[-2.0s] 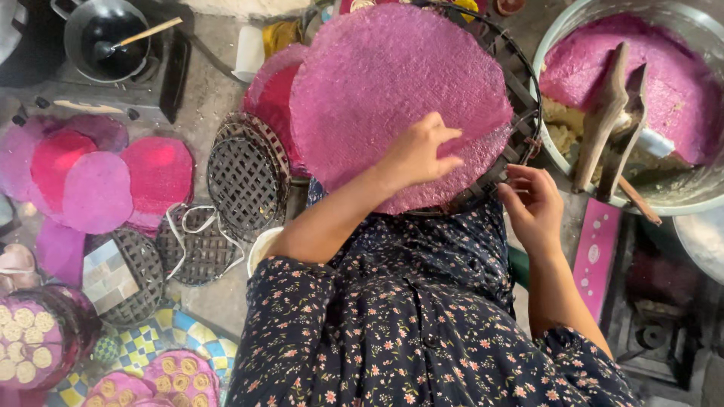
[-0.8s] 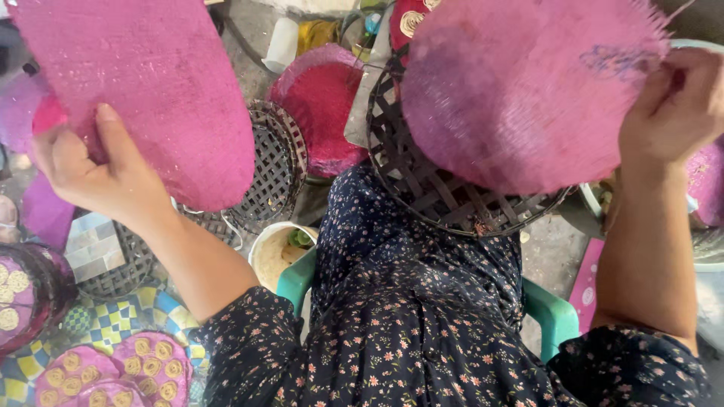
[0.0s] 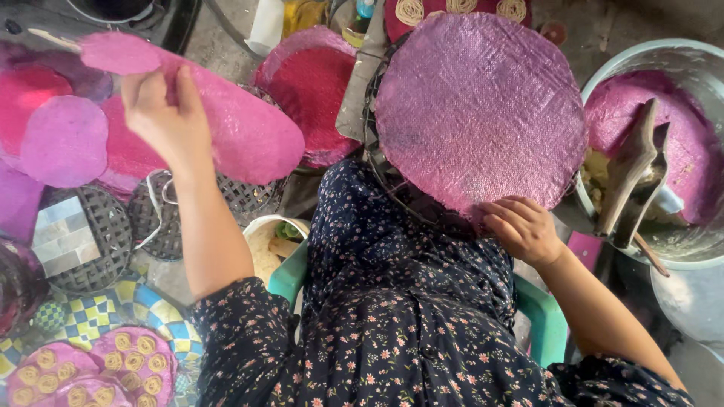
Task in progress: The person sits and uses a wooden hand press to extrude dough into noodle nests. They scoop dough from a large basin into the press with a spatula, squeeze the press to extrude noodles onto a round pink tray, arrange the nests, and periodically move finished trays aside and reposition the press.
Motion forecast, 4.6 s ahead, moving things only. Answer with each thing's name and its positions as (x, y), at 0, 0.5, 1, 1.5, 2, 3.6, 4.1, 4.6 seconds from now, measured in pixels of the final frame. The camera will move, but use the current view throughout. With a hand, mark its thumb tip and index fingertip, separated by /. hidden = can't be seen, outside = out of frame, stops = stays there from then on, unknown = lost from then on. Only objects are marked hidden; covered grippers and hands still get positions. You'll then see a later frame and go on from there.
thin bright pink round sheet: (209, 113) (270, 70) (320, 48) (295, 82) (316, 91) (323, 109) stops
purple-pink woven round mat: (481, 113) (474, 125) stops
wooden press half with plunger: (629, 167) (629, 167) (629, 167) (629, 167) (640, 161) (553, 167) (553, 172) (540, 189)
wooden press half with metal barrel: (646, 187) (646, 187) (646, 187) (646, 187) (659, 177) (520, 180) (516, 183) (506, 197)
left hand: (182, 74)/(175, 73) (297, 54)/(291, 34) (334, 49)/(336, 28) (272, 121)/(246, 97) (321, 115)/(308, 109) unknown
right hand: (491, 222)/(485, 215) (455, 244)/(457, 230) (635, 233)/(678, 227) (610, 224)/(673, 216) (599, 211)/(674, 212) (587, 220)/(549, 238) (594, 248)/(569, 255) (580, 264)/(566, 264)

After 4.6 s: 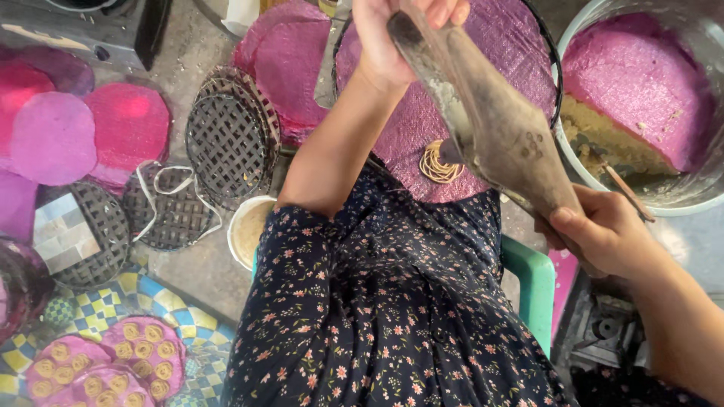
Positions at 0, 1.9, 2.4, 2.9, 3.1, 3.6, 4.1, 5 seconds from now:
wooden press half with plunger: (509, 136) (446, 78) (440, 81) (423, 91) (436, 120) (456, 116) (477, 94) (610, 48)
wooden press half with metal barrel: (475, 147) (428, 102) (419, 103) (399, 108) (407, 133) (431, 131) (452, 107) (557, 113)
right hand: (561, 216)/(549, 219) (508, 131)/(497, 165) (513, 143)/(504, 155) (492, 152)/(490, 139) (503, 179)/(501, 164) (512, 181)/(511, 173) (521, 161)/(516, 154) (582, 77)/(620, 22)

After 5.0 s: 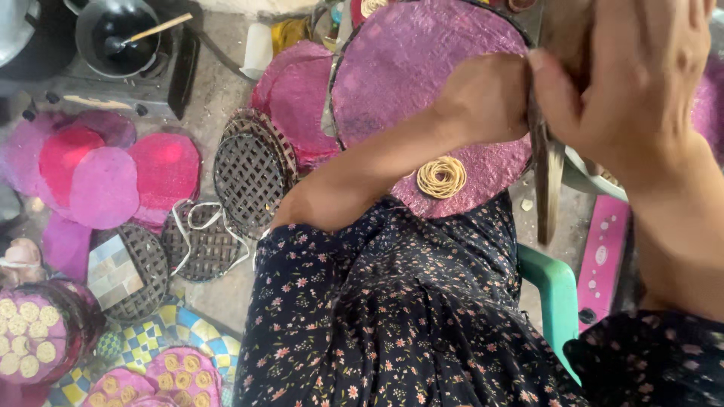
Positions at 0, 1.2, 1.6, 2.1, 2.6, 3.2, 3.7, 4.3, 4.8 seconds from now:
wooden press half with plunger: (571, 57) (625, 136) (579, 173) (570, 190) (569, 193) (550, 171) (556, 172) (572, 171) (573, 160)
wooden press half with metal barrel: (543, 119) (514, 43) (557, 152) (544, 176) (553, 167) (635, 133) (621, 98) (643, 101) (631, 90)
wooden spatula: hidden (608, 202) (650, 193) (573, 192) (650, 196) outside outside outside outside
lump of dough: hidden hidden (646, 128) (637, 126) outside outside outside outside outside
left hand: (529, 112)/(533, 98) (570, 77)/(578, 44) (563, 179)/(594, 127) (547, 193)/(579, 126) (553, 190)/(581, 129) (619, 139)/(632, 115) (609, 108)/(613, 90) (626, 115)/(623, 95) (627, 103)/(631, 79)
right hand: (554, 85)/(580, 31) (595, 208)/(599, 203) (619, 187)/(623, 187) (543, 183)/(549, 197) (648, 206)/(638, 206) outside outside outside outside

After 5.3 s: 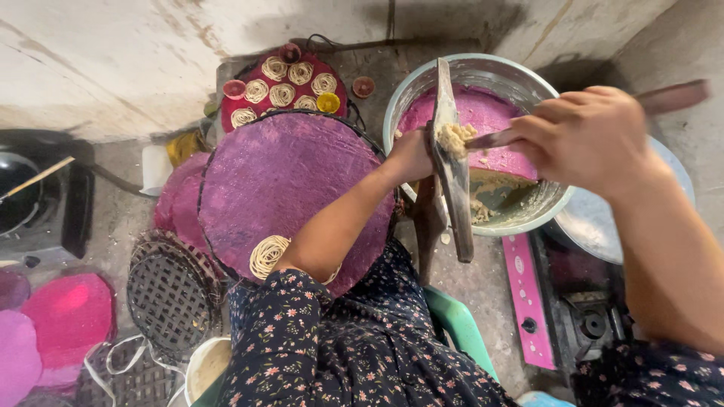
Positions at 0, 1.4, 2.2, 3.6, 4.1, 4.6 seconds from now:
wooden press half with plunger: (427, 215) (439, 194) (433, 207) (460, 143) (374, 136) (373, 195)
wooden press half with metal barrel: (450, 147) (445, 138) (370, 114) (492, 201) (264, 143) (225, 226)
wooden spatula: (571, 120) (517, 178) (533, 173) (513, 204) (495, 222) (495, 222)
lump of dough: (455, 139) (444, 141) (374, 113) hidden (243, 157) (136, 266)
left hand: (445, 154)/(441, 141) (447, 140)/(448, 124) (403, 134)/(411, 117) (483, 189)/(476, 173) (317, 126)/(305, 102) (255, 226)/(240, 170)
right hand: (522, 139)/(523, 131) (509, 177)/(523, 172) (530, 184)/(537, 178) (504, 193)/(508, 192) (504, 176)/(494, 161) (414, 225)/(338, 213)

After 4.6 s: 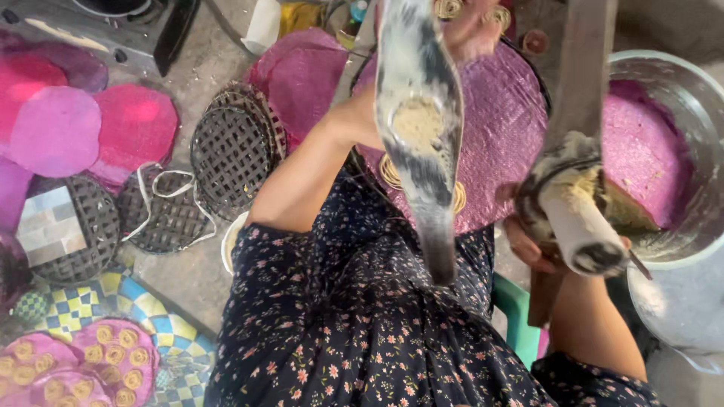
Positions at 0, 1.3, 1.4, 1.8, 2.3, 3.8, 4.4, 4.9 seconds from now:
wooden press half with plunger: (571, 170) (482, 94) (461, 95) (464, 73) (464, 76) (480, 97) (317, 107) (274, 145)
wooden press half with metal barrel: (419, 124) (398, 114) (403, 137) (419, 100) (417, 97) (447, 108) (329, 131) (304, 174)
left hand: (448, 139)/(472, 75) (369, 89)/outside (347, 66)/outside outside outside/(359, 6) (405, 97)/(401, 126) (326, 93)/(332, 78) (286, 116)/(304, 108)
right hand: (610, 220)/(506, 168) (515, 190)/(460, 150) (526, 196)/(461, 162) (516, 136)/(467, 140) (530, 161)/(514, 158) (501, 179)/(487, 164) (385, 135)/(390, 93) (373, 140)/(379, 91)

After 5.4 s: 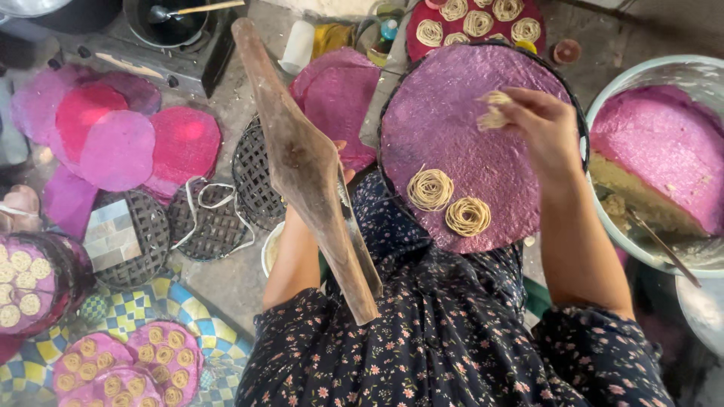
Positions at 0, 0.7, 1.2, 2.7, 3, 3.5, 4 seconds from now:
purple-pink woven round mat: (480, 145) (467, 156) (486, 137) (506, 142) stops
black woven round tray: (482, 141) (468, 153) (486, 134) (507, 138) stops
wooden press half with plunger: (302, 161) (319, 151) (317, 147) (644, 190) (616, 181) (615, 202) (607, 200)
wooden press half with metal barrel: (334, 190) (344, 183) (342, 183) (587, 201) (576, 188) (570, 204) (575, 203)
coiled noodle nest: (467, 216) (454, 224) (482, 201) (494, 207) stops
coiled noodle nest: (430, 189) (417, 197) (442, 179) (482, 180) stops
left hand: (315, 144)/(335, 137) (338, 138)/(357, 135) (339, 139)/(356, 134) unknown
right hand: (510, 107)/(510, 93) (534, 218)/(524, 210) (561, 182)/(551, 173) (688, 258)/(608, 260) (645, 242)/(608, 261) (653, 270)/(629, 278) (635, 273)/(621, 270)

